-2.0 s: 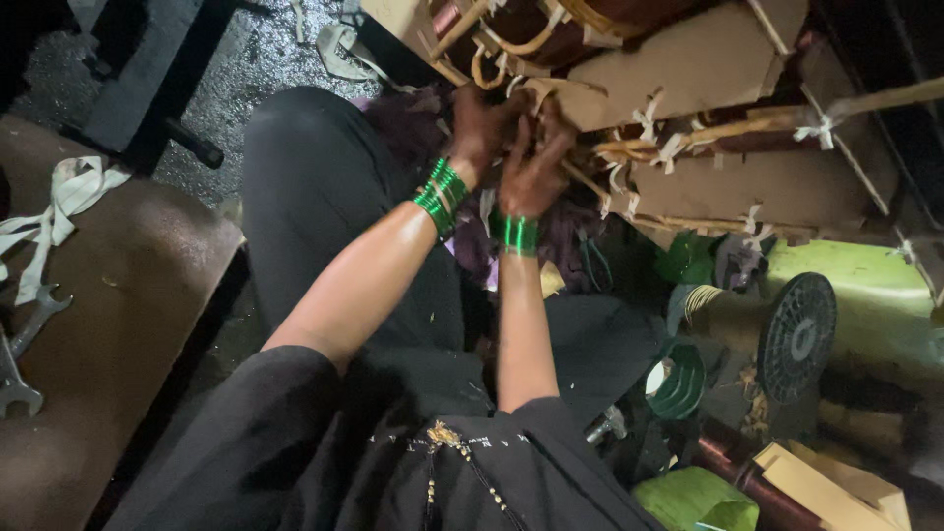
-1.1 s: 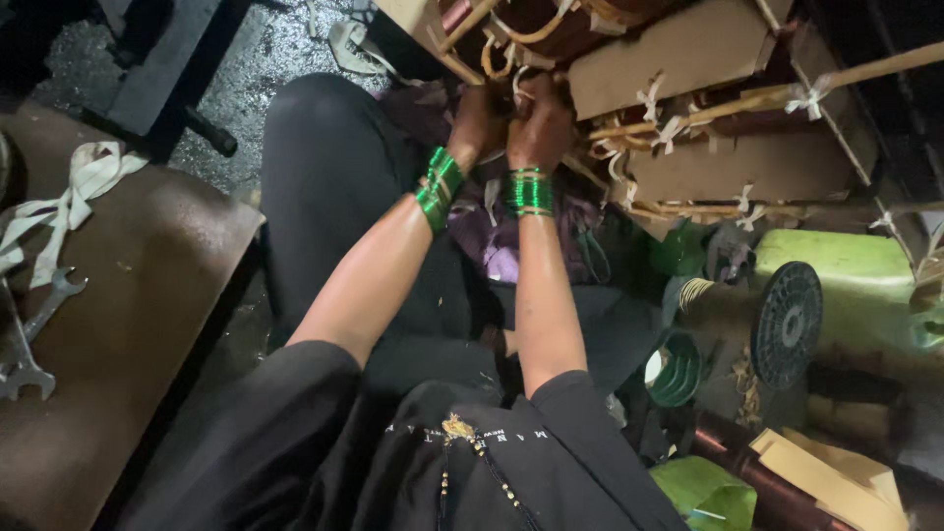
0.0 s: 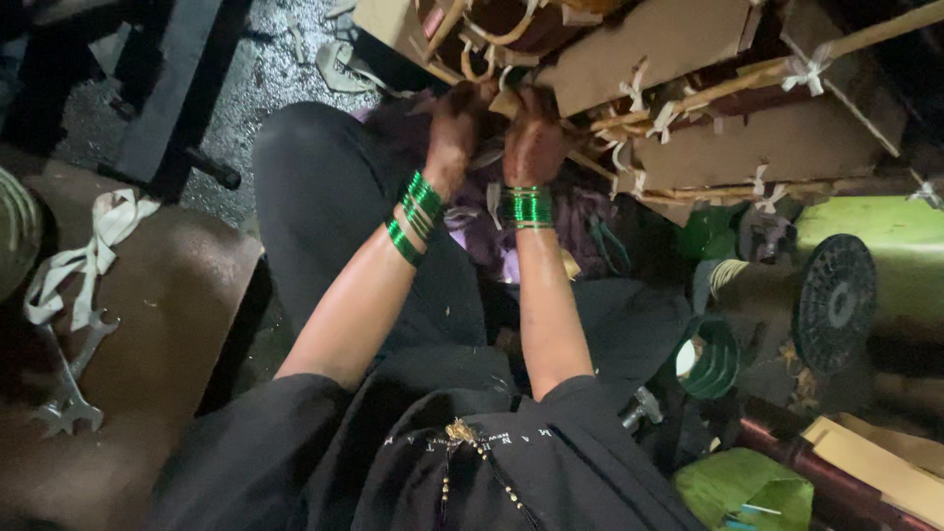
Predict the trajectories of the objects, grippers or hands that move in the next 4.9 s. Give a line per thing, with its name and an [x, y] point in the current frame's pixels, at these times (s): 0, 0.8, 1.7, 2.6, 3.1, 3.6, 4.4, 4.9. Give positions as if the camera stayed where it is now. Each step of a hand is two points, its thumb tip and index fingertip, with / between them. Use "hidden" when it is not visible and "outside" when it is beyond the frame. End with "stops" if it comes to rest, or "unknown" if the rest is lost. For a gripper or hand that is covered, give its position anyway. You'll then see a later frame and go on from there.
small tan paper piece: [504, 102] [541, 78] [510, 105] [498, 119] [502, 112] [506, 104] [513, 92] [517, 92]
left hand: [496, 73]/[506, 66] [523, 68]/[510, 71] [532, 100]/[522, 104] [501, 97]/[510, 73] [514, 97]/[518, 76] [513, 92]/[512, 79] [524, 88]/[526, 70] [526, 94]/[527, 70]
right hand: [519, 88]/[515, 64] [525, 115]/[537, 89] [520, 124]/[526, 55] [510, 127]/[519, 90] [706, 232]/[728, 224] [713, 207]/[737, 206] [523, 91]/[529, 73] [537, 100]/[520, 82]

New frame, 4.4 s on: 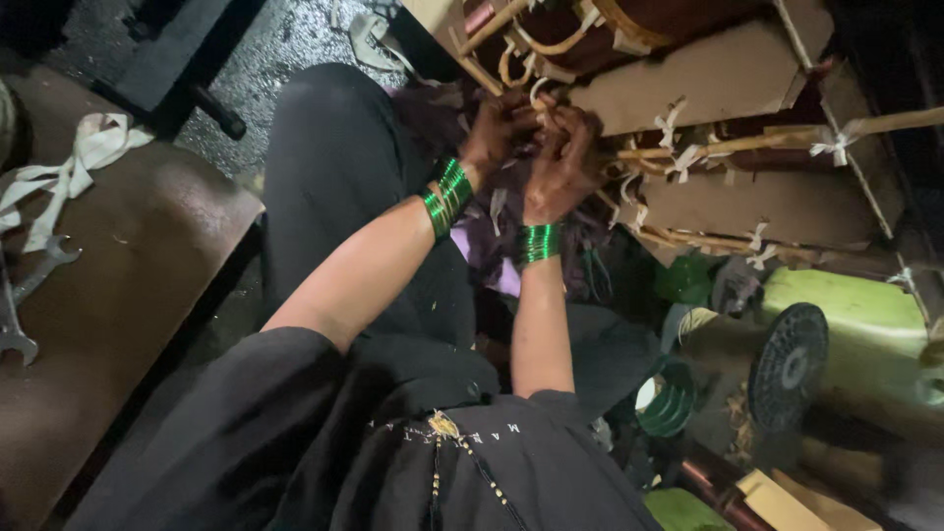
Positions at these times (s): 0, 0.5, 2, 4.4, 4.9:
left hand: [552, 107]/[558, 90] [553, 113]/[558, 90] [534, 101]/[531, 105] [643, 406]/[653, 375] [608, 399]/[624, 357]
right hand: [554, 109]/[564, 93] [566, 121]/[553, 100] [562, 116]/[570, 84] outside unknown

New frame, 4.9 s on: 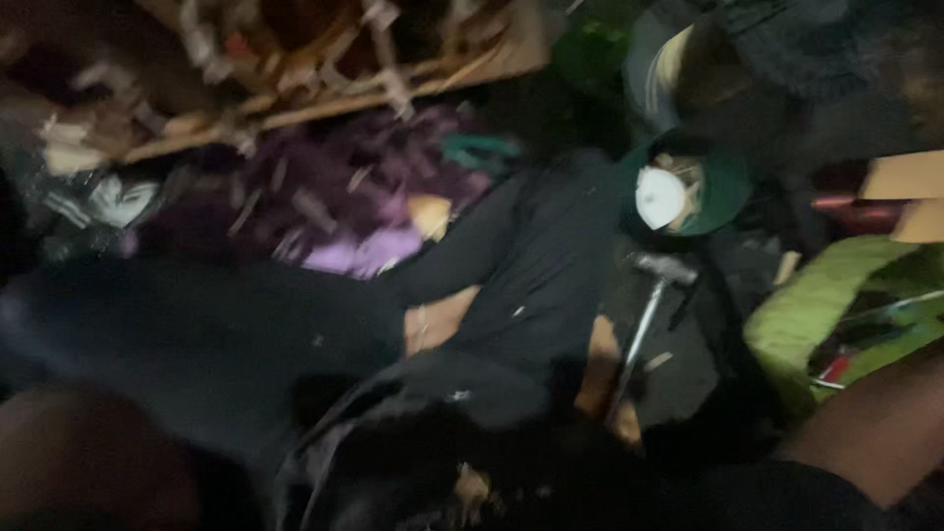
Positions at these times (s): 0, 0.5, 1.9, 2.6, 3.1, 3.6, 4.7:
long tan paper strip: hidden [803, 209] [594, 314] [367, 195] stops
wavy tan paper strip: hidden hidden [892, 222] [892, 222] [892, 222] [892, 222] [870, 225]
wide tan paper strip: hidden hidden hidden [699, 177] outside outside outside
left hand: [529, 270]/[511, 215] [286, 243]/[121, 150] [537, 326]/[556, 290] [673, 275]/[706, 126] outside [922, 131]/outside [804, 186]/[798, 169]

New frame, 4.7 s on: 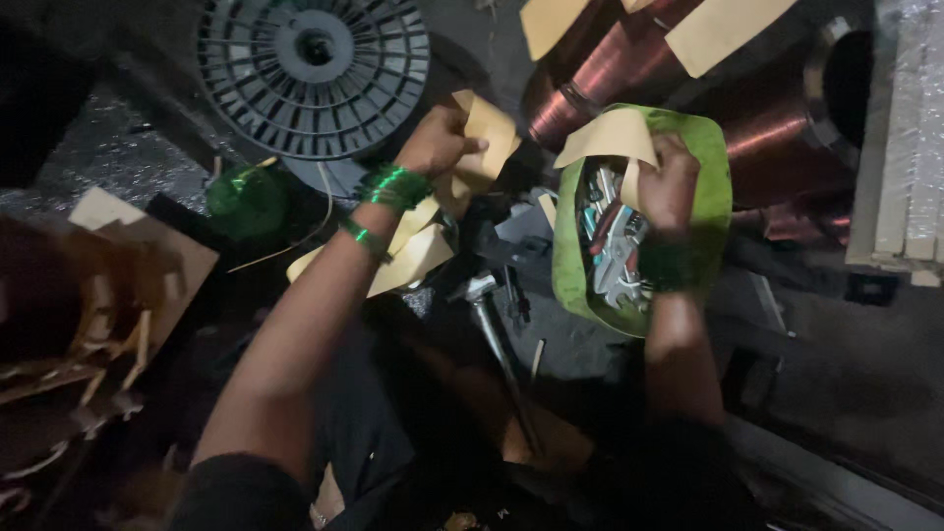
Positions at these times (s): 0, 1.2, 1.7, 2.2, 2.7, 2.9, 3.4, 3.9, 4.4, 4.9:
wavy tan paper strip: [553, 136] [732, 74] outside outside hidden hidden hidden hidden hidden hidden
tan paper strip with ragged end: hidden hidden hidden [686, 51] [357, 325] [380, 326] [342, 384] [482, 334] [496, 401] [496, 401]
left hand: [489, 146]/[480, 132] [618, 101]/outside outside [555, 77]/outside [305, 346]/[313, 303] [281, 368]/[304, 345] [254, 411]/[274, 378] [188, 458]/[178, 454] [195, 438]/[173, 428] [188, 468]/[189, 439]
right hand: [640, 153]/[639, 136] [783, 78]/[761, 17] unknown

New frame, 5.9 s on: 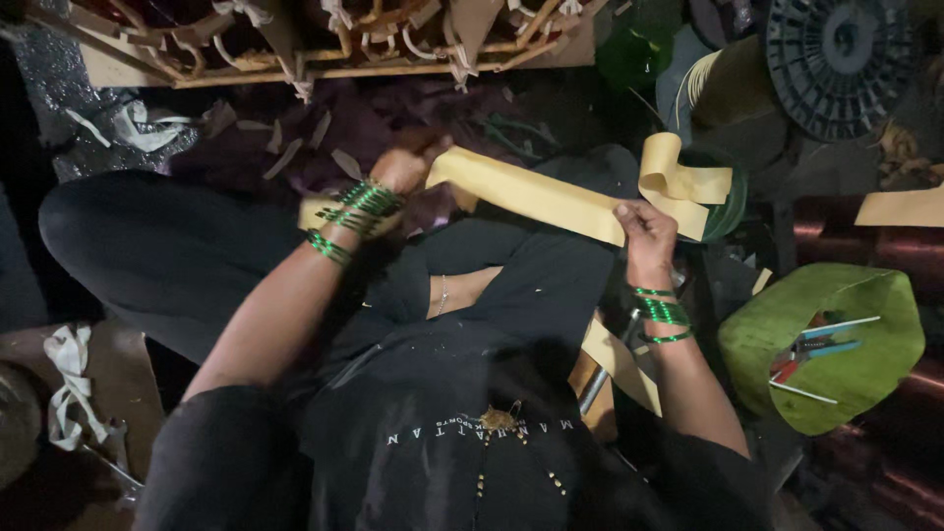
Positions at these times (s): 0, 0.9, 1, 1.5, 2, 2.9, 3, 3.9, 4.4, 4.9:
long tan paper strip: [347, 214] [326, 200] stops
folded tan paper strip: [528, 195] [563, 214] [568, 218] [563, 228] [562, 236] [447, 246] [446, 240] [432, 171] [434, 187] [421, 170]
left hand: [451, 141]/[449, 136] [498, 191]/[497, 186] [499, 187]/[503, 183] [486, 195]/[502, 199] [526, 209]/[529, 208] [367, 276]/[387, 267] [367, 273]/[392, 263] [404, 180]/[419, 172] [432, 115]/[442, 90] [407, 109]/[406, 62]
right hand: [618, 207]/[616, 205] [643, 234]/[642, 230] [646, 238]/[648, 232] [631, 253]/[630, 246] [617, 246]/[618, 241] [595, 62]/[610, 42] [597, 59]/[618, 36] [610, 75]/[636, 21] [476, 154]/[473, 113] [468, 105]/[464, 70]

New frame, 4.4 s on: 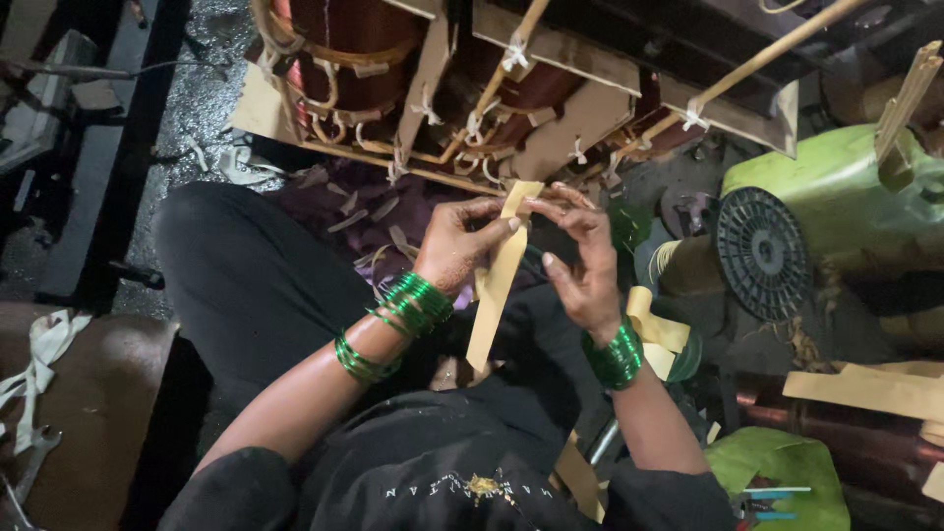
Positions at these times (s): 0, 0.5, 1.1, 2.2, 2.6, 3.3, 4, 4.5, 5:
folded tan paper strip: [501, 273] [488, 261] [526, 197] [500, 226] [525, 221] [520, 139] [506, 124] [506, 127] [502, 132]
left hand: [513, 225]/[520, 212] [496, 216]/[501, 188] [484, 144]/[474, 101] [485, 153]/[475, 111] [481, 160]/[476, 135] [475, 168]/[458, 138] [480, 143]/[472, 133] [480, 127]/[466, 116] [481, 147]/[462, 126]
right hand: [544, 256]/[557, 227] [540, 225]/[545, 202] [527, 169]/[529, 174] [501, 152]/[501, 132] [515, 139]/[512, 123] [526, 162]/[522, 131] [503, 138]/[512, 141] [506, 142]/[512, 138] [495, 145]/[512, 145]

